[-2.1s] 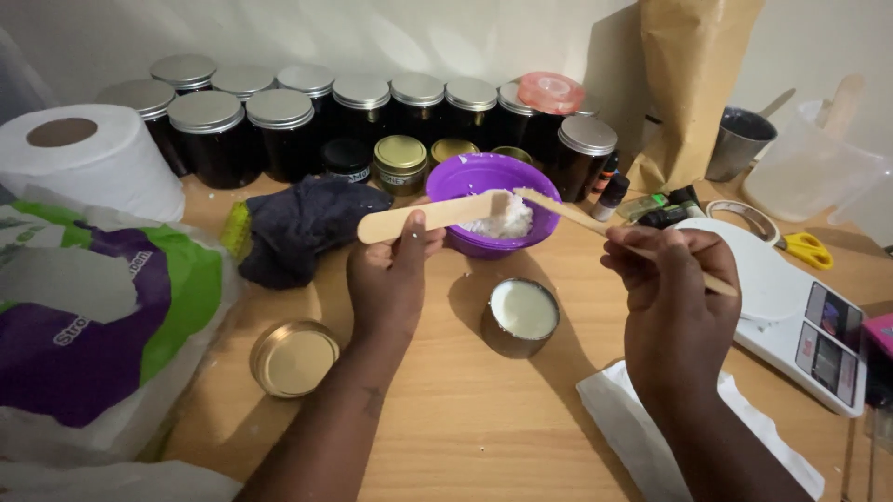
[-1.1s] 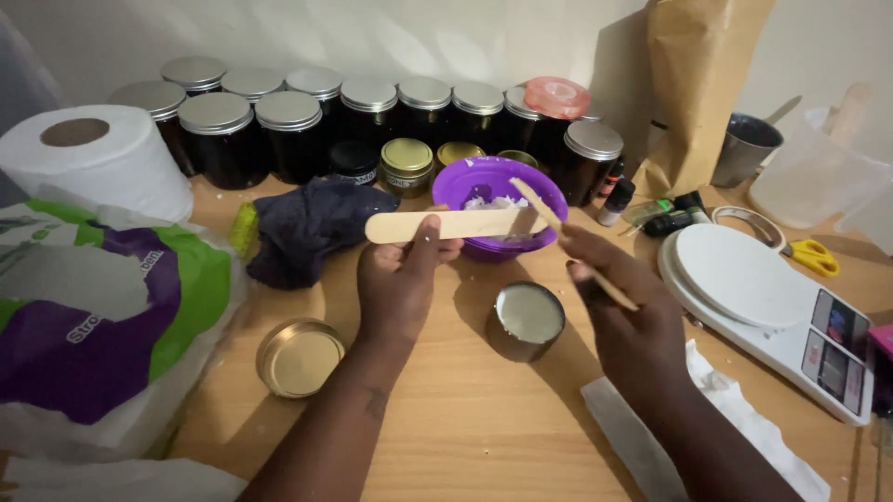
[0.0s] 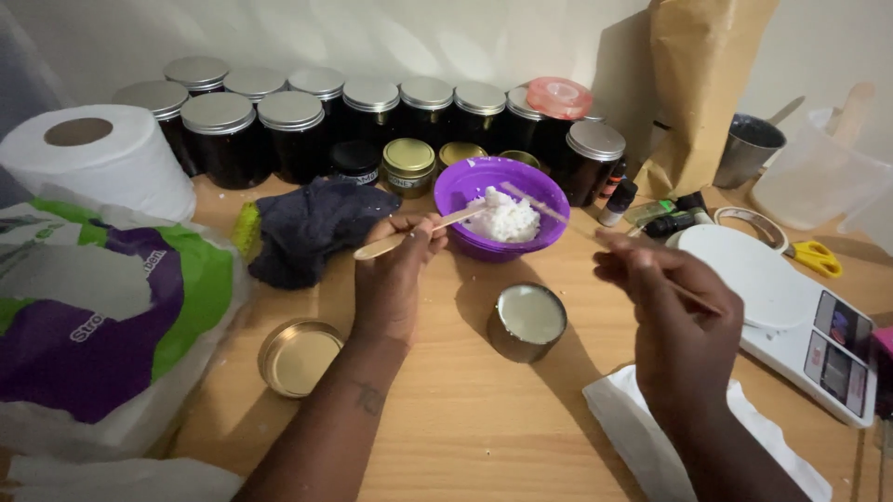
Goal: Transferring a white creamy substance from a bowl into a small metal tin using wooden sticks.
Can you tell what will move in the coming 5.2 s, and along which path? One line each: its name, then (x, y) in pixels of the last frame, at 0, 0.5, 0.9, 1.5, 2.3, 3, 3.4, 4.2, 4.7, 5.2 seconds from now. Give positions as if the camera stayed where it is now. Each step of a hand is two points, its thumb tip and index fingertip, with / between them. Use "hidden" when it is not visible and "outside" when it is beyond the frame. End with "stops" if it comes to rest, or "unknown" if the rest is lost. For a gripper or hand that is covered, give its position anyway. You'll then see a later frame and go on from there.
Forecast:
flat wooden stick: (421, 231) (420, 230) (435, 236) (443, 229) (428, 212) stops
flat wooden stick: (611, 248) (585, 250) (621, 235) (634, 245) (620, 244) (658, 244) (695, 264) (657, 288) (648, 275) (623, 286)
left hand: (425, 220)/(431, 220) (419, 231)/(418, 230) (422, 242)/(425, 240) (431, 245)/(444, 230) (416, 218)/(401, 198) (507, 267)/(455, 295) (540, 354)/(532, 289) (535, 366)/(530, 304) (532, 369)/(531, 298) (531, 371)/(529, 295)
right hand: (638, 256)/(615, 255) (610, 259)/(589, 255) (670, 237)/(647, 232) (686, 256)/(671, 246) (647, 255)/(633, 261) (743, 229)/(749, 235) (775, 229)/(794, 242) (690, 255)/(718, 257) (706, 233)/(712, 233) (686, 245)/(685, 250)

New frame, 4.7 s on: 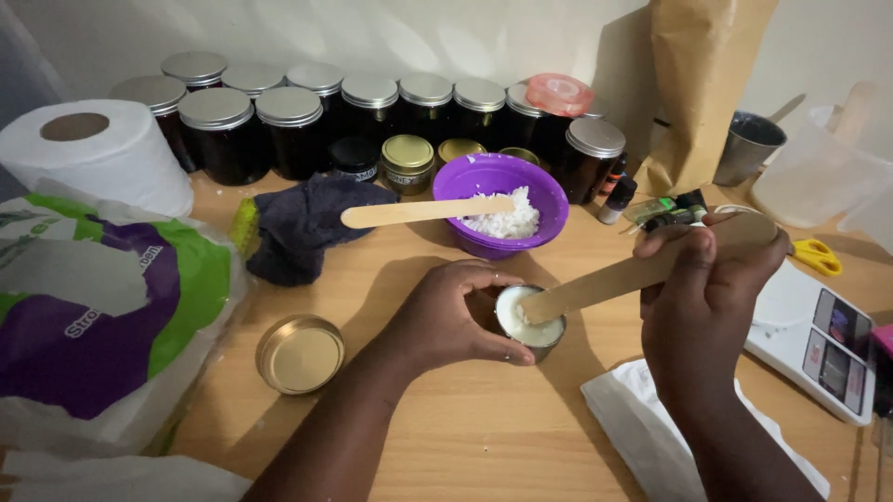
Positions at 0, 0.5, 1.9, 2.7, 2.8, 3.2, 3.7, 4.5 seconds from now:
flat wooden stick: (647, 271) (622, 282) (663, 277) (642, 287) (667, 279) (668, 281) (657, 279) (648, 286)
left hand: (531, 365)/(530, 294) (530, 367)/(528, 291) (529, 378)/(522, 288) (526, 379)/(531, 297) (526, 379)/(532, 301) (529, 381)/(527, 294) (531, 380)/(535, 299) (523, 381)/(536, 256)
right hand: (706, 229)/(712, 228) (686, 240)/(685, 246) (717, 232)/(730, 231) (703, 251)/(710, 254) (733, 239)/(744, 232) (723, 241)/(733, 235) (715, 241)/(719, 239) (705, 260)/(720, 252)

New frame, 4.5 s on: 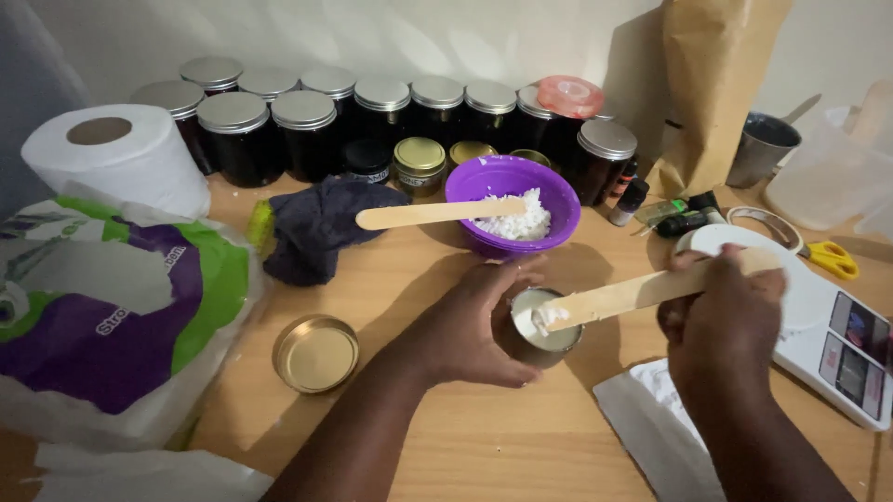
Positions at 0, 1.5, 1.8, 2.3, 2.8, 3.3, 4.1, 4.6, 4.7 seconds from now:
flat wooden stick: (659, 287) (675, 303) (676, 292) (671, 277) (663, 273) (628, 297) (707, 285) (673, 303) (680, 295)
left hand: (534, 381)/(546, 256) (542, 378)/(545, 320) (537, 386)/(540, 294) (539, 389)/(546, 299) (534, 390)/(544, 295) (537, 395)/(540, 297) (545, 402)/(550, 291) (540, 393)/(549, 303) (541, 393)/(550, 306)
right hand: (716, 261)/(732, 253) (695, 283)/(751, 283) (703, 266)/(749, 273) (719, 237)/(726, 239) (715, 234)/(717, 233) (692, 265)/(696, 259) (774, 250)/(780, 251) (699, 276)/(724, 283) (702, 266)/(738, 270)

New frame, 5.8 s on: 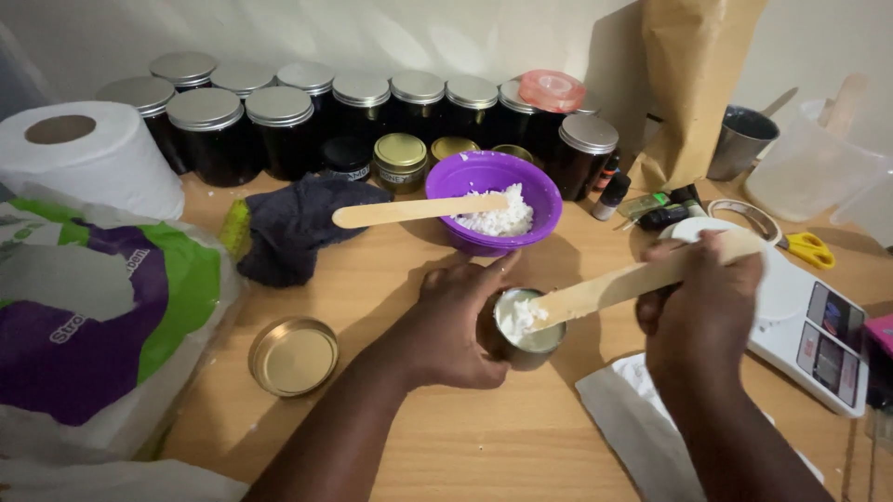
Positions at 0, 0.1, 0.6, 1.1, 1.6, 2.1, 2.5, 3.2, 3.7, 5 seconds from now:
flat wooden stick: (645, 278) (675, 273) (680, 288) (669, 299) (651, 286) (648, 272) (622, 286) (641, 318) (640, 303) (654, 283)
left hand: (505, 370)/(519, 246) (518, 388)/(524, 254) (500, 363)/(529, 260) (520, 376)/(523, 294) (518, 382)/(528, 298) (524, 387)/(524, 298) (519, 385)/(533, 300) (517, 388)/(517, 288) (518, 382)/(524, 298) (519, 382)/(531, 302)
right hand: (712, 243)/(706, 241) (742, 228)/(750, 240) (726, 256)/(747, 256) (690, 274)/(745, 274) (676, 258)/(715, 262) (702, 234)/(709, 235) (678, 243)/(674, 247) (656, 301)/(661, 294) (661, 297)/(673, 283) (693, 256)/(700, 262)

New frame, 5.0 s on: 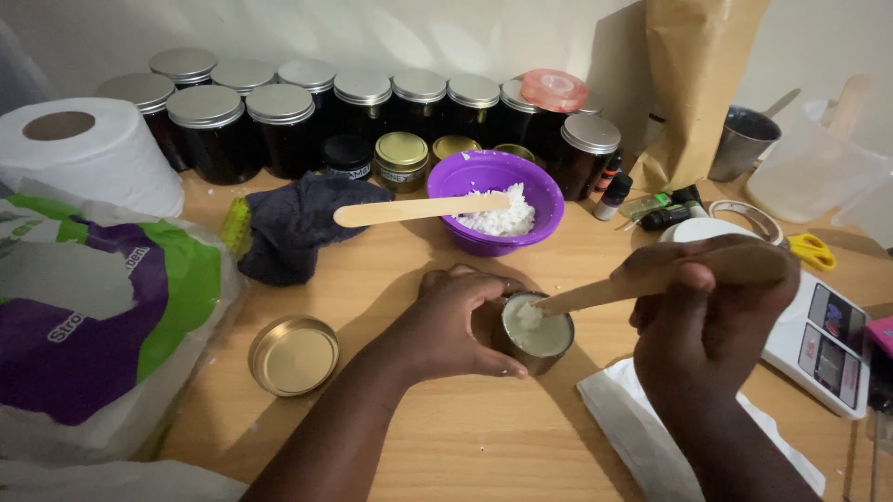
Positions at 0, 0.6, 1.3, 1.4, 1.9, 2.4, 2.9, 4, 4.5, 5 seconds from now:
flat wooden stick: (661, 282) (639, 269) (683, 290) (685, 294) (655, 308) (663, 278) (658, 271) (654, 305) (666, 269) (625, 283)
left hand: (522, 381)/(534, 301) (525, 382)/(531, 295) (525, 387)/(526, 284) (510, 374)/(530, 285) (521, 388)/(531, 297) (524, 385)/(535, 300) (528, 387)/(534, 298) (519, 383)/(532, 317) (528, 386)/(517, 288) (526, 388)/(529, 294)
right hand: (701, 255)/(707, 261) (690, 222)/(684, 237) (722, 266)/(721, 256) (719, 269)/(730, 262) (664, 280)/(679, 290) (701, 243)/(709, 248) (712, 226)/(707, 236) (650, 271)/(614, 320) (709, 227)/(713, 230) (681, 240)/(673, 249)

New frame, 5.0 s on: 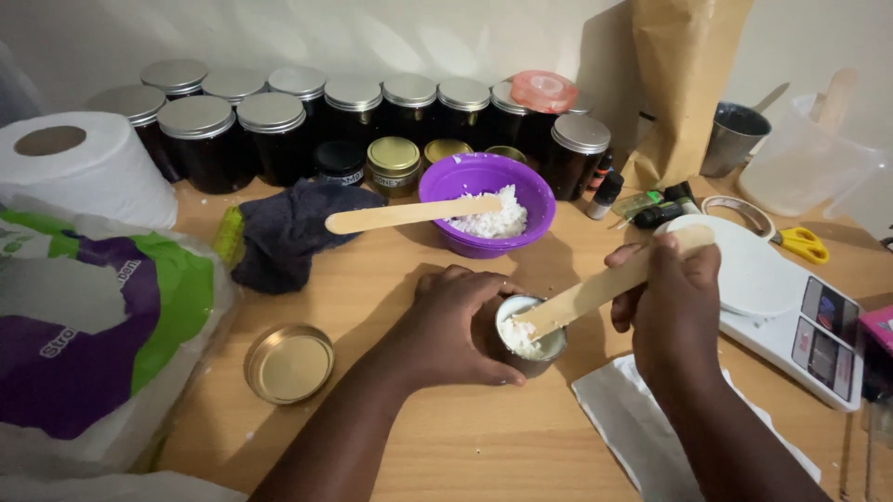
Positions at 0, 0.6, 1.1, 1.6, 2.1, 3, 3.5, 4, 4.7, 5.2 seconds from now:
flat wooden stick: (615, 282) (670, 281) (638, 283) (649, 269) (647, 269) (615, 285) (661, 269) (621, 301) (654, 272) (644, 273)
left hand: (520, 389)/(521, 296) (509, 384)/(531, 299) (514, 383)/(525, 300) (519, 388)/(523, 299) (519, 388)/(526, 299) (519, 388)/(533, 301) (506, 385)/(525, 299) (516, 388)/(524, 329) (520, 391)/(523, 299) (519, 393)/(532, 300)
right hand: (669, 238)/(662, 248) (704, 241)/(710, 252) (658, 246)/(681, 244) (693, 224)/(699, 230) (694, 223)/(697, 230) (670, 240)/(661, 252) (718, 226)/(714, 232) (629, 278)/(614, 273) (694, 227)/(700, 232) (689, 234)/(688, 239)

